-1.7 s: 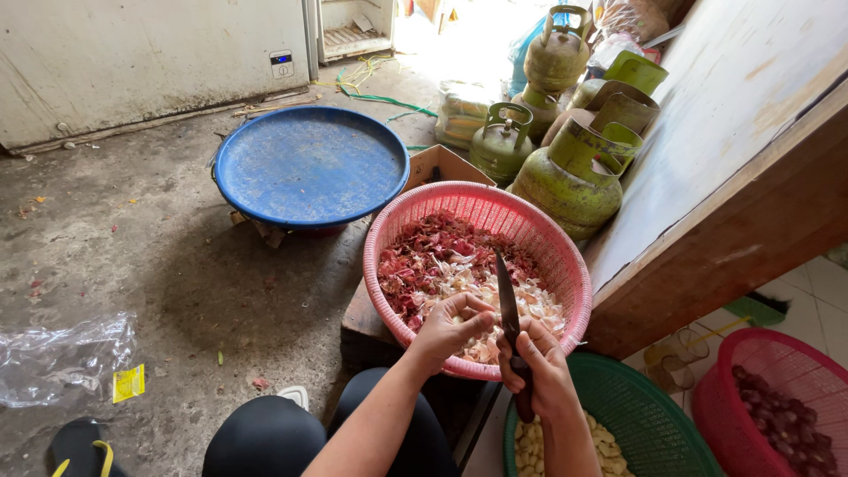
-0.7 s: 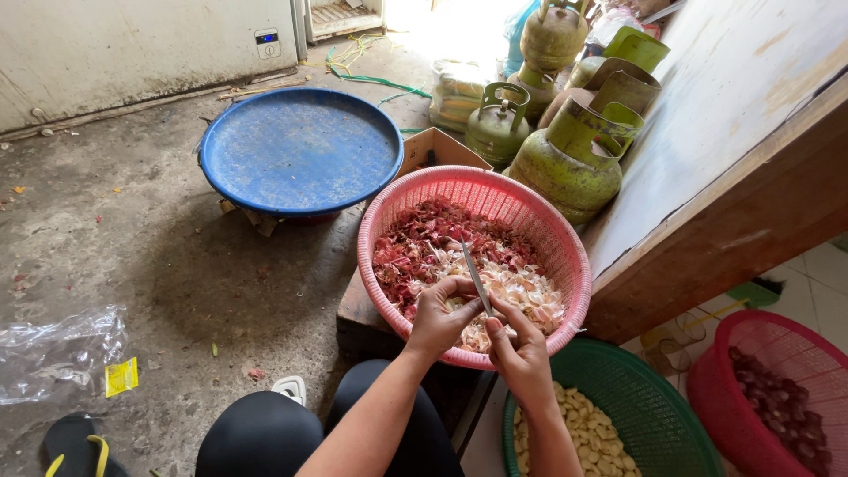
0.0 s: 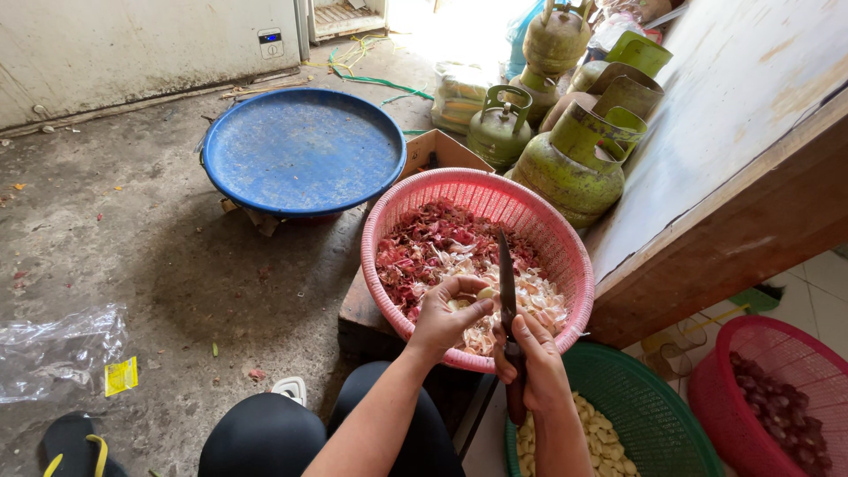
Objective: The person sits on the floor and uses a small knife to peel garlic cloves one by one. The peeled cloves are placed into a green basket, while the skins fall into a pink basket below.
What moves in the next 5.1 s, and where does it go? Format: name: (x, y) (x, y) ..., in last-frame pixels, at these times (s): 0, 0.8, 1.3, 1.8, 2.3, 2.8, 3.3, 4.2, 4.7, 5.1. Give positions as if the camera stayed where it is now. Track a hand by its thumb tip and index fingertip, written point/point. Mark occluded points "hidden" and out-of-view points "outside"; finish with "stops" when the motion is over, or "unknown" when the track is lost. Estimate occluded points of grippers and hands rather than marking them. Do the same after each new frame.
small knife with brown handle: (510, 327) (547, 325) (554, 326) (646, 392) (545, 348) (557, 323) (523, 329) (525, 335) (530, 338) (540, 339)
garlic clove: (489, 295) (480, 291) (508, 327) (589, 405) hidden hidden hidden hidden hidden hidden
garlic clove: hidden hidden hidden hidden hidden (529, 313) (511, 311) stops
handful of unpeeled garlic cloves: (458, 303) (449, 306) (474, 326) (523, 359) (505, 344) (488, 323) (476, 314) (470, 318) (474, 315) (475, 312)
left hand: (488, 302)/(484, 290) (468, 284)/(481, 285) (504, 317)/(502, 322) (523, 315)/(548, 333) (506, 323)/(517, 297) (521, 324)/(533, 304) (509, 310)/(504, 307) (502, 318)/(510, 313) (509, 318)/(508, 312) (508, 320)/(514, 303)
right hand: (521, 317)/(499, 304) (528, 320)/(525, 311) (520, 340)/(522, 321) (598, 401)/(615, 380) (515, 352)/(515, 349) (545, 315)/(528, 324) (528, 337)/(526, 298) (530, 333)/(519, 323) (543, 339)/(528, 332) (544, 325)/(532, 305)

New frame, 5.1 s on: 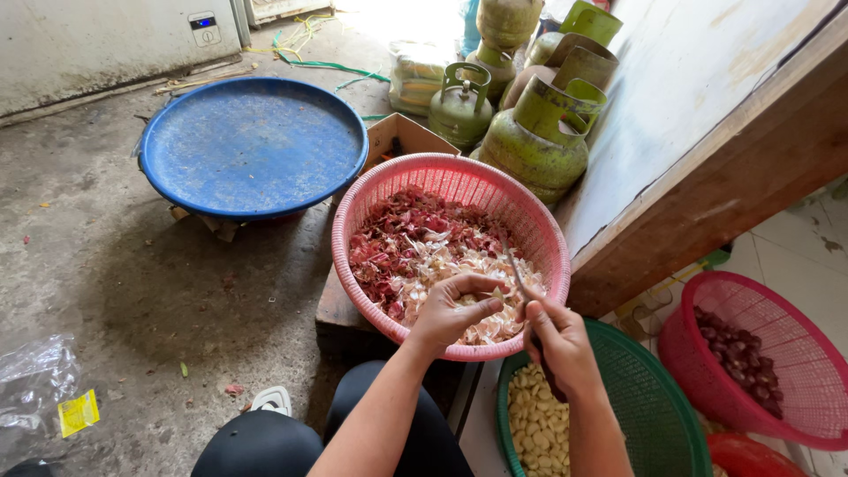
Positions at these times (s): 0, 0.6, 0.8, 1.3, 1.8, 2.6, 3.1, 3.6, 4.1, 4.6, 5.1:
small knife with brown handle: (531, 318) (507, 324) (498, 316) (504, 305) (506, 309) (532, 316) (505, 314) (533, 302) (524, 298) (618, 366) (496, 310)
garlic clove: (505, 295) (491, 286) (484, 283) (484, 281) (482, 286) (482, 281) (485, 283) (481, 281) (498, 301) (577, 365) hidden
handful of unpeeled garlic cloves: (465, 299) (455, 294) (451, 292) (450, 291) (449, 292) (451, 293) (450, 295) (447, 291) (458, 305) (471, 312) (473, 317)
left hand: (499, 304)/(502, 286) (491, 293)/(488, 282) (489, 292)/(483, 282) (479, 282)/(485, 273) (477, 282)/(484, 275) (476, 283)/(478, 273) (480, 285)/(483, 284) (475, 277)/(477, 281) (493, 295)/(490, 300) (460, 268)/(492, 282) (468, 281)/(489, 274)
right hand: (534, 305)/(520, 286) (506, 313)/(497, 282) (497, 310)/(490, 282) (513, 307)/(499, 280) (515, 303)/(498, 287) (540, 307)/(534, 281) (509, 308)/(496, 282) (509, 302)/(507, 291) (493, 307)/(494, 300) (586, 362)/(596, 342) (479, 318)/(482, 300)

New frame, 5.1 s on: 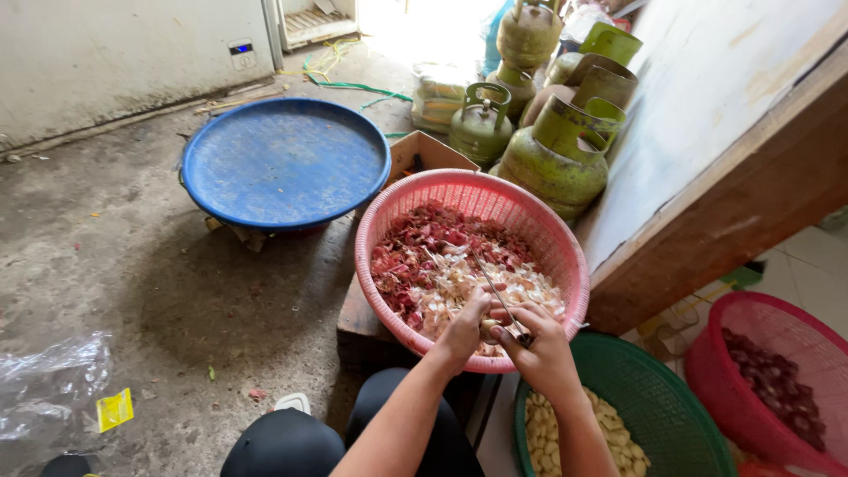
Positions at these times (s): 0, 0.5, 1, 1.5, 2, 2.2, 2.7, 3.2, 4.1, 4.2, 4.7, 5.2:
small knife with brown handle: (511, 322) (538, 305) (533, 316) (554, 300) (525, 302) (512, 310) (511, 310) (517, 324) (567, 310) (555, 325) (519, 314) (523, 327)
garlic clove: hidden (507, 302) (516, 303) (519, 297) (498, 287) (494, 297) (488, 298) (504, 301) (515, 308) (511, 301) (506, 298) (504, 291)
handful of unpeeled garlic cloves: (489, 329) (488, 317) (488, 321) (487, 311) (468, 301) (467, 305) (463, 308) (471, 308) (479, 305) (477, 300) (474, 300) (470, 299)
left hand: (485, 293)/(506, 286) (493, 293)/(512, 296) (512, 301)/(519, 305) (508, 304)/(522, 288) (499, 286)/(497, 290) (494, 291)/(495, 284) (492, 290)/(496, 290) (499, 301)/(503, 300) (512, 314)/(507, 293) (514, 307)/(510, 289) (509, 302)/(505, 294) (500, 300)/(502, 289)
right hand: (495, 329)/(498, 312) (509, 309)/(510, 301) (509, 323)/(511, 305) (528, 302)/(525, 284) (525, 304)/(519, 275) (514, 318)/(512, 280) (505, 313)/(510, 283) (520, 313)/(512, 305) (576, 296)/(557, 283) (554, 300)/(539, 279) (524, 322)/(517, 289) (527, 314)/(515, 291)

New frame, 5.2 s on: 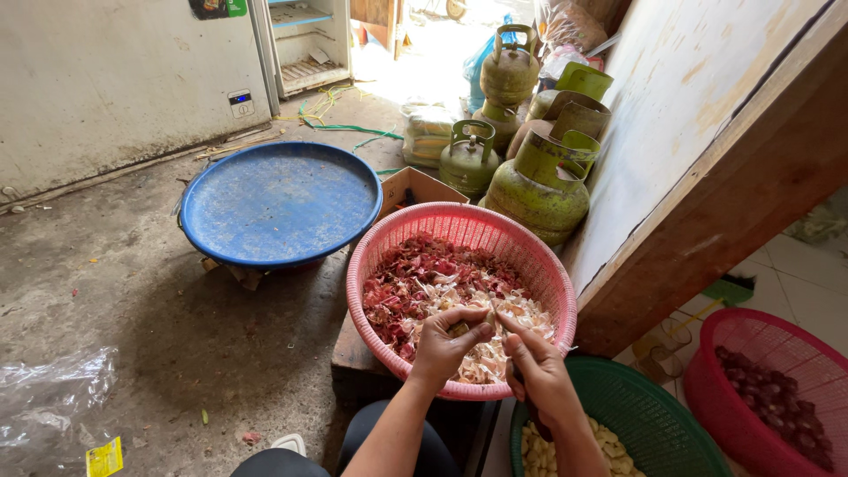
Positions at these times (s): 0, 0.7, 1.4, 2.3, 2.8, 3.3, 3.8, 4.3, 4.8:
small knife with brown handle: (510, 354) (512, 353) (532, 344) (510, 353) (541, 342) (538, 346) (596, 392) (517, 348) (526, 335)
garlic clove: (490, 319) (489, 322) (478, 312) (487, 320) (484, 320) (511, 356) hidden hidden hidden
handful of unpeeled garlic cloves: (457, 329) (457, 328) (452, 323) (455, 329) (455, 327) (475, 355) (491, 347) (474, 351) (465, 342)
left hand: (486, 328)/(488, 317) (491, 331)/(486, 318) (472, 314)/(478, 306) (489, 327)/(484, 315) (476, 318)/(483, 313) (507, 356)/(505, 347) (490, 352)/(505, 323) (490, 339)/(498, 322) (498, 337)/(498, 329)
right hand: (513, 341)/(501, 319) (511, 341)/(499, 317) (540, 327)/(527, 308) (509, 341)/(497, 317) (519, 340)/(519, 331) (511, 363)/(517, 361) (569, 399)/(572, 377) (497, 352)/(497, 327) (502, 333)/(502, 315)

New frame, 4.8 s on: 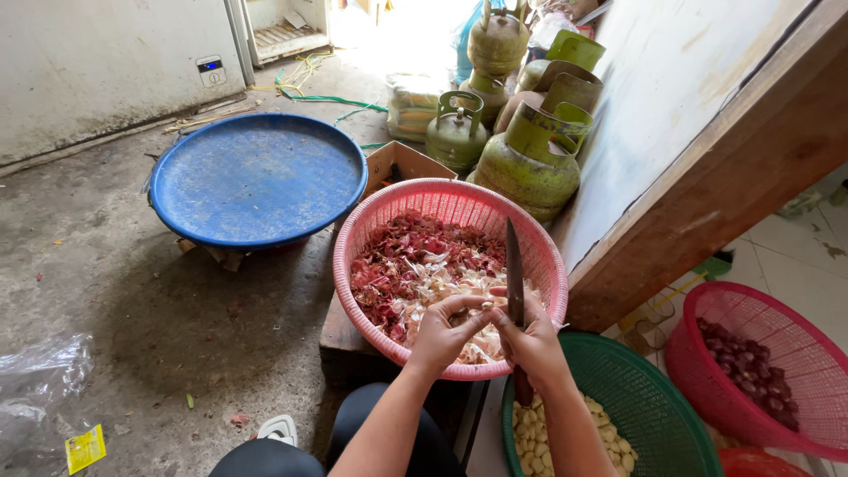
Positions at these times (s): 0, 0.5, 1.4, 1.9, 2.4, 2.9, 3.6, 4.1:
small knife with brown handle: (517, 311) (496, 323) (504, 329) (537, 344) (484, 319) (498, 325) (523, 315) (535, 315)
garlic clove: (489, 307) (477, 310) (480, 307) (485, 313) (473, 305) (475, 298) (465, 293) (490, 315)
handful of unpeeled garlic cloves: (456, 319) (449, 316) (447, 318) (450, 318) (442, 313) (441, 310) (436, 307) (451, 321)
left hand: (489, 314)/(489, 305) (478, 310)/(477, 304) (471, 310)/(482, 303) (484, 321)/(481, 305) (474, 311)/(469, 305) (472, 304)/(473, 291) (460, 298)/(466, 289) (480, 315)/(476, 304)
right hand: (494, 310)/(492, 292) (491, 331)/(487, 293) (513, 323)/(501, 325) (528, 314)/(515, 298) (489, 327)/(476, 302) (503, 317)/(484, 299) (530, 303)/(512, 316) (504, 321)/(501, 311)

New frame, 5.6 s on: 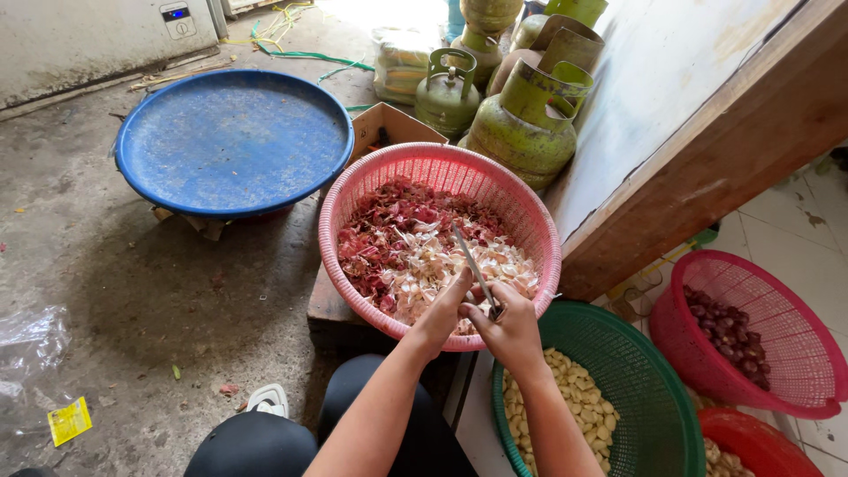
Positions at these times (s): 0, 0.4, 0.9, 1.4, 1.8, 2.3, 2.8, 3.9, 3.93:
small knife with brown handle: (489, 298) (516, 294) (511, 302) (495, 305) (485, 297) (505, 304) (502, 304) (489, 310) (492, 313)
handful of unpeeled garlic cloves: (462, 302) (450, 293) (446, 288) (443, 293) (442, 293) (444, 296) (443, 290) (437, 285) (437, 284)
left hand: (462, 272)/(486, 275) (462, 270)/(480, 277) (475, 277)/(477, 274) (469, 282)/(470, 286) (470, 281)/(472, 285) (470, 283)/(484, 280) (474, 288)/(470, 286) (468, 281)/(470, 264) (468, 281)/(470, 264)
right hand: (466, 309)/(474, 292) (487, 297)/(485, 286) (506, 301)/(497, 266) (487, 312)/(485, 274) (481, 304)/(481, 288) (515, 299)/(502, 299) (513, 297)/(500, 300) (486, 296)/(476, 267) (487, 297)/(476, 267)

